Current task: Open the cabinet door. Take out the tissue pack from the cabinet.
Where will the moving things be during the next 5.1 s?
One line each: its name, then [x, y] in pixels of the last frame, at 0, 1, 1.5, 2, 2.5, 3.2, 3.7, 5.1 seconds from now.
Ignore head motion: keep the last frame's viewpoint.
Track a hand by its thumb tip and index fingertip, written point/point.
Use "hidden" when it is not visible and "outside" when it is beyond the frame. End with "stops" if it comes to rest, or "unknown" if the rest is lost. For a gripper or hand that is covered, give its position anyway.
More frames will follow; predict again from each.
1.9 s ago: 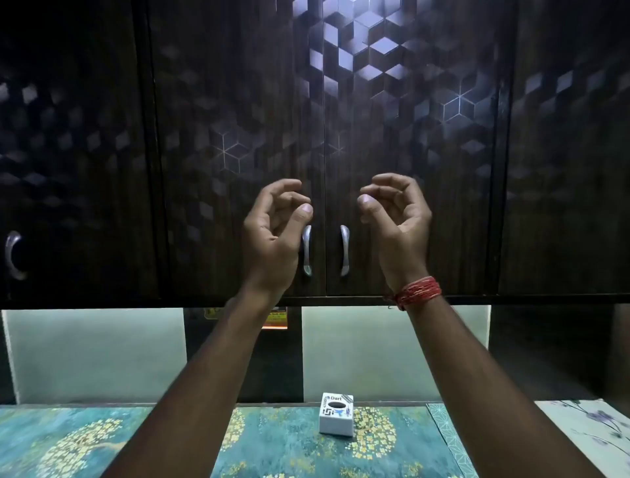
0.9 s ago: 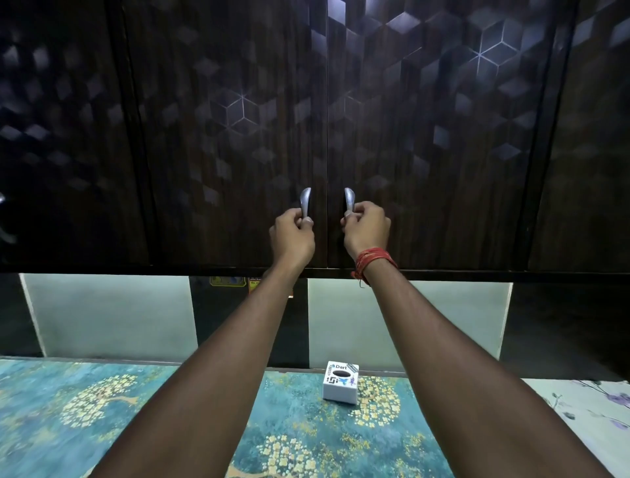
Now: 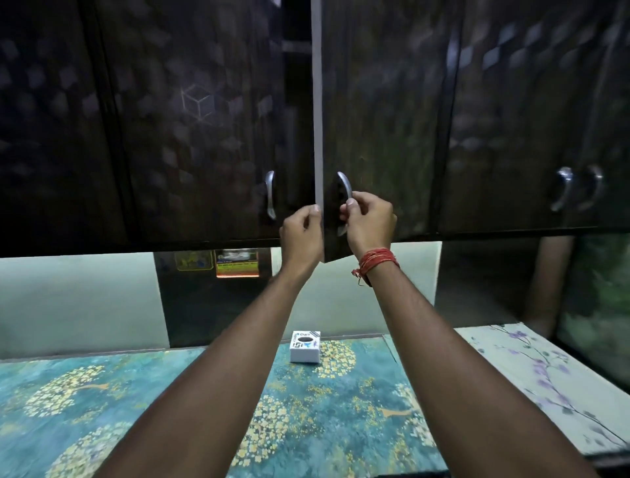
dark cabinet door with white inside (right-hinged): [384, 123] [500, 107] [490, 107] [499, 147] [499, 147] [499, 147] hidden [418, 89]
dark cabinet door with white inside (left-hinged): [202, 123] [202, 123] [202, 123] [202, 123] [204, 128] [187, 123] [13, 71] outside
left hand: [313, 206]/[324, 223] [571, 279]/[606, 224] [574, 249]/[573, 233] [332, 217]/[335, 201] [275, 196]/[276, 190] [185, 217]/[192, 206] outside [327, 193]/[336, 178]
right hand: [354, 198]/[346, 195] outside/[624, 229] [597, 203]/[602, 171] [342, 188]/[340, 177] [283, 192]/[279, 189] [202, 211]/[219, 199] [23, 252]/outside [346, 183]/[349, 159]

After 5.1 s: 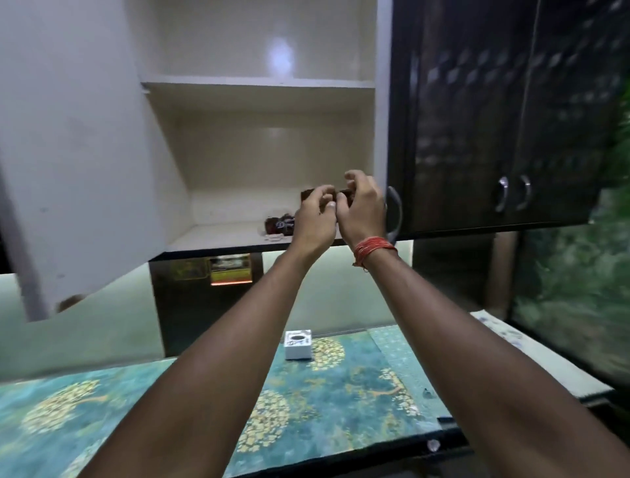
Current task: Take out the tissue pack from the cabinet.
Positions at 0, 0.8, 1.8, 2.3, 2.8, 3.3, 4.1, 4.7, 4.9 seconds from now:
dark cabinet door with white inside (right-hinged): [387, 118] [443, 134] [468, 138] [469, 133] [469, 130] [472, 137] stops
clear and black Dove tissue pack wrapper: [280, 226] [280, 226] [280, 226] [280, 226] [280, 226] [280, 226] [282, 223] [286, 215] [283, 265]
stack of white tissues: hidden hidden hidden hidden hidden hidden hidden [285, 213] [282, 261]
left hand: [331, 203]/[335, 192] [428, 241]/[442, 202] [477, 249]/[499, 205] [498, 249]/[492, 206] [511, 246]/[495, 206] [447, 249]/[434, 217] [263, 212]/[254, 216] [269, 234]/[253, 218] [271, 292]/[247, 275]
right hand: [344, 195]/[345, 178] [494, 200]/[498, 176] [545, 223]/[550, 179] [537, 225]/[550, 182] [529, 229]/[539, 189] [456, 228]/[460, 200] [296, 210]/[305, 216] [294, 230]/[307, 216] [295, 281]/[314, 257]

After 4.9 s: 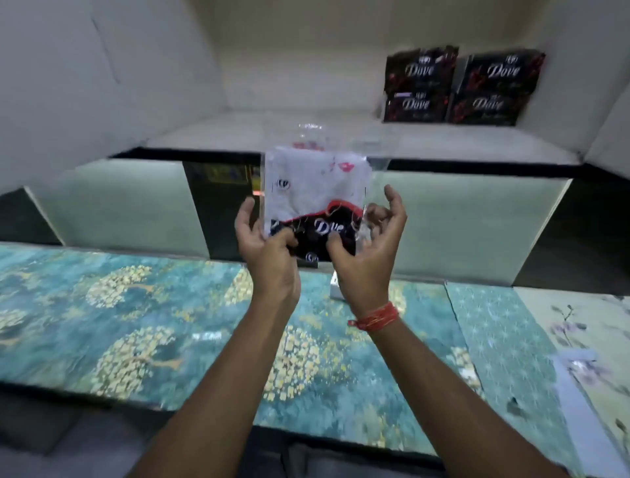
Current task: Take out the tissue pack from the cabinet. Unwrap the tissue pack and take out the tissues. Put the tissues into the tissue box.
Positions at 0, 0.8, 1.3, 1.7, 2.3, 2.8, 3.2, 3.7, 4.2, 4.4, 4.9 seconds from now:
clear and black Dove tissue pack wrapper: [315, 200] [303, 300] [321, 300] [321, 296] [280, 295] [280, 272] stops
stack of white tissues: [315, 192] [311, 314] [326, 325] [328, 324] [350, 309] [342, 323] [336, 344] stops
white tissue box with stickers: [337, 286] [337, 286] [337, 286] [337, 286] [337, 286] [337, 286] [347, 277] [339, 277] [331, 286] [336, 289] [348, 293]
square grey box base with four feet: hidden hidden hidden hidden hidden hidden hidden hidden [317, 286] [313, 285] [279, 307]
left hand: [292, 243]/[258, 204] [286, 336]/[292, 311] [303, 337]/[310, 315] [302, 334]/[308, 313] [269, 320]/[243, 324] [331, 316]/[327, 316] [331, 292]/[316, 287] [323, 275]/[313, 279] [323, 280]/[318, 280] [314, 281]/[320, 285] [295, 308]/[267, 298]
right hand: [332, 234]/[381, 193] [334, 279]/[332, 275] [326, 317]/[339, 298] [332, 313]/[335, 307] [353, 300]/[355, 301] [343, 314]/[349, 314] [341, 290]/[352, 275] [339, 273]/[343, 270] [335, 277]/[332, 286] [347, 279]/[342, 288] [368, 289]/[355, 295]

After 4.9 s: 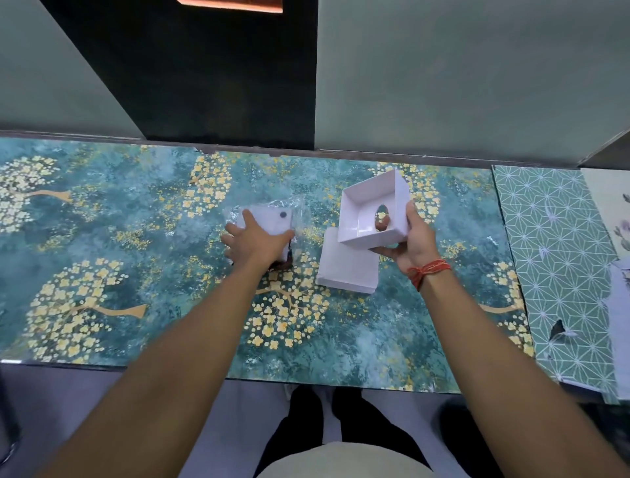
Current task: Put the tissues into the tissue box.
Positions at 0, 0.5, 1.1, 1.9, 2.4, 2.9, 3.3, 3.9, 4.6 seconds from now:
stack of white tissues: [348, 264] [353, 263] [353, 253] [338, 235] [349, 239] [353, 255] [352, 258] [351, 260] [353, 266]
white tissue box with stickers: [374, 209] [390, 211] [415, 213] [352, 276] stops
left hand: [293, 230]/[247, 214] [349, 244]/[322, 234] [363, 260]/[332, 254] [344, 245]/[340, 244] [350, 243]/[345, 236] [333, 250]/[330, 252] [335, 256]/[323, 248] [338, 246]/[328, 219] [327, 240]/[331, 237]
right hand: [406, 203]/[386, 213] [421, 210]/[398, 210] [441, 216]/[420, 214] [393, 252]/[389, 267] [372, 213]/[360, 221] [364, 250]/[374, 243] [365, 255]/[377, 245] [361, 249]/[369, 220] [368, 239]/[366, 239]

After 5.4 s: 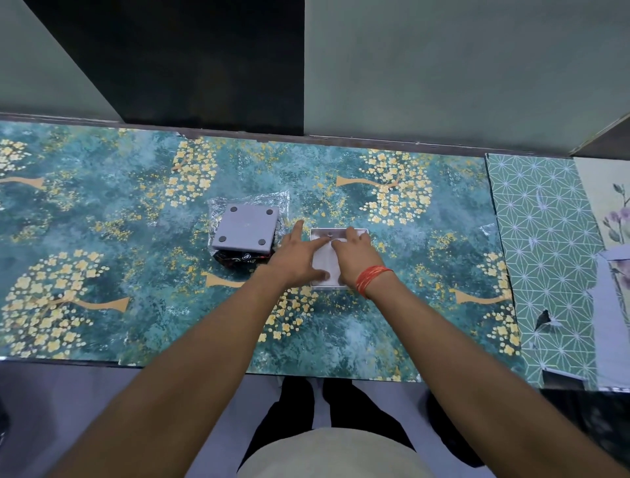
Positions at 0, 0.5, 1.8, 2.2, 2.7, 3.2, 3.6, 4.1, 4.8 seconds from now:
stack of white tissues: [330, 260] [326, 259] hidden hidden hidden hidden [342, 226] [338, 233] [337, 222]
white tissue box with stickers: [337, 262] [337, 262] [337, 262] [337, 262] [341, 276] [327, 235] [340, 242] [338, 239] [337, 228]
square grey box base with four feet: [246, 227] [246, 227] [344, 256] [345, 260] [342, 260] [335, 253] hidden hidden hidden
left hand: [327, 276]/[327, 234] [326, 269]/[322, 238] [315, 259]/[323, 259] [312, 266]/[319, 272] [316, 267]/[314, 262] [302, 202]/[316, 225] [318, 230]/[319, 228] [317, 208]/[328, 235] [316, 214]/[330, 241]
right hand: [342, 269]/[335, 240] [345, 258]/[336, 243] [368, 259]/[372, 250] [369, 263]/[371, 262] [361, 261]/[372, 247] [363, 225]/[361, 236] [346, 234]/[359, 225] [355, 215]/[353, 240] [355, 219]/[351, 244]

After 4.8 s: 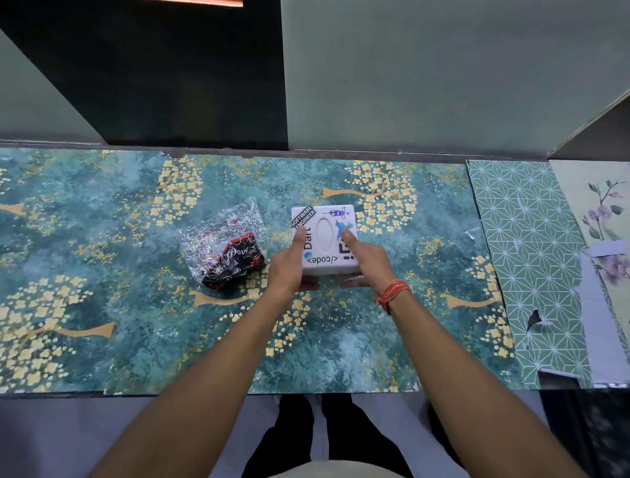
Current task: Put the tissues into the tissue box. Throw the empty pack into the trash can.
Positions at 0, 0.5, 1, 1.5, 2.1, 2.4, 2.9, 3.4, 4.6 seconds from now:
clear and black Dove tissue pack wrapper: [223, 246] [223, 246] [223, 246] [223, 246] [232, 242] [224, 246] [239, 258] [276, 289] [289, 268]
stack of white tissues: [325, 234] [323, 237] [318, 191] [320, 177] stops
white tissue box with stickers: [325, 239] [325, 243] [318, 197] [320, 183] stops
left hand: [303, 226]/[318, 253] [299, 211]/[307, 234] [298, 198]/[305, 203] [301, 177]/[304, 182] [200, 230]/[193, 224] [200, 258]/[196, 263] [204, 267]/[201, 264] [265, 284]/[267, 284] [275, 267]/[264, 260]
right hand: [342, 230]/[340, 255] [338, 227]/[336, 241] [334, 187]/[330, 204] [337, 184]/[335, 189] [277, 221]/[282, 215] [259, 232]/[265, 237] [288, 239]/[283, 238] [288, 238]/[284, 234] [318, 256]/[319, 245]

